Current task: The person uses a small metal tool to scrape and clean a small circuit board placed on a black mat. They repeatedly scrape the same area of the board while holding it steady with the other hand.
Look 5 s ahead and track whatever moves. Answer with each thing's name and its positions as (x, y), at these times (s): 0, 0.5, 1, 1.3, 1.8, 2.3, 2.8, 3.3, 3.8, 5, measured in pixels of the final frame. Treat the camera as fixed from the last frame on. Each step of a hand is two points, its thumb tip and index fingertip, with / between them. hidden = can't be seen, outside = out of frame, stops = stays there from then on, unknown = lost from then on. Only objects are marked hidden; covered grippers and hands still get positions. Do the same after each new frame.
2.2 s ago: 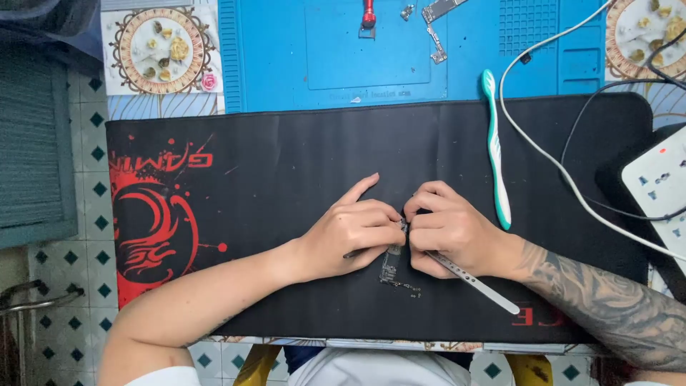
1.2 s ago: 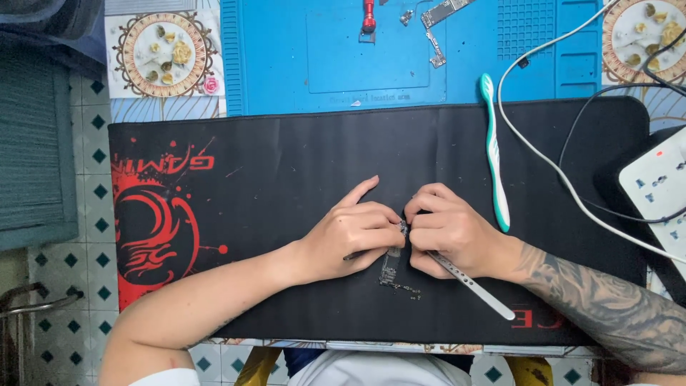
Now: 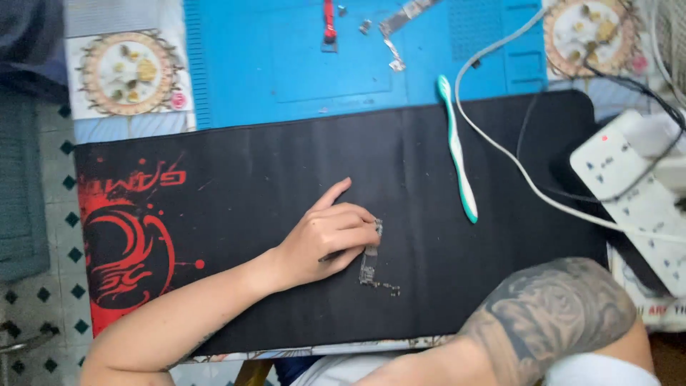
silver perforated metal tool: hidden hidden (480, 214) (451, 222) (440, 220) (437, 217) (454, 234) (448, 242) (447, 243) (447, 254)
thin black tool: (334, 255) (330, 249) (330, 244) (331, 250) (335, 242) (330, 237) (333, 243) (342, 240) stops
small L-shaped circuit board: (371, 257) (365, 258) (376, 287) (371, 282) (371, 273) (376, 249) (377, 251) (377, 251) (373, 257) (373, 262)
green and white toothbrush: (456, 149) (456, 149) (456, 149) (456, 149) (445, 159) (453, 152) stops
left hand: (371, 238)/(383, 242) (362, 239)/(376, 243) (367, 251)/(369, 257) (365, 253)/(370, 259) (364, 243)/(372, 246) (368, 235)/(375, 236) (372, 238)/(382, 238) stops

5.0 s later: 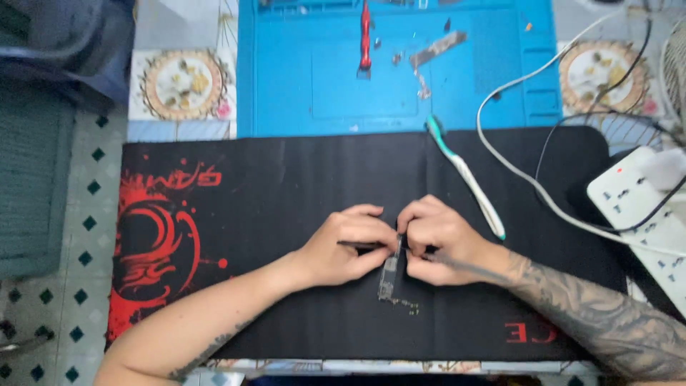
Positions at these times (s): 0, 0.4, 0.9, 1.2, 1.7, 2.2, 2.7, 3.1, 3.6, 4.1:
thin black tool: (361, 244) (363, 248) (362, 262) (361, 261) (361, 263) (360, 263) stops

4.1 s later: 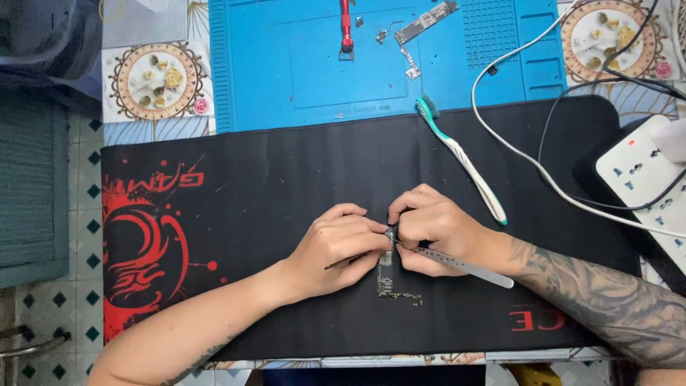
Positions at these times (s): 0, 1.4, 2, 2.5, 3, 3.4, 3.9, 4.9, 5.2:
silver perforated metal tool: (457, 264) (456, 268) (460, 258) (468, 231) (452, 251) (445, 247) (455, 247) (455, 254) (456, 259)
thin black tool: (344, 262) (347, 261) (341, 277) (337, 275) (333, 274) (329, 273) (336, 257) stops
left hand: (380, 245)/(391, 248) (377, 249)/(389, 249) (380, 262)/(395, 260) unknown
right hand: (398, 239)/(420, 252) (397, 243)/(419, 257) (397, 237)/(416, 251) (398, 228)/(409, 232) (393, 235)/(398, 237) (392, 231)/(396, 233) (395, 239)/(414, 249) (400, 240)/(417, 253) (401, 241)/(418, 253)

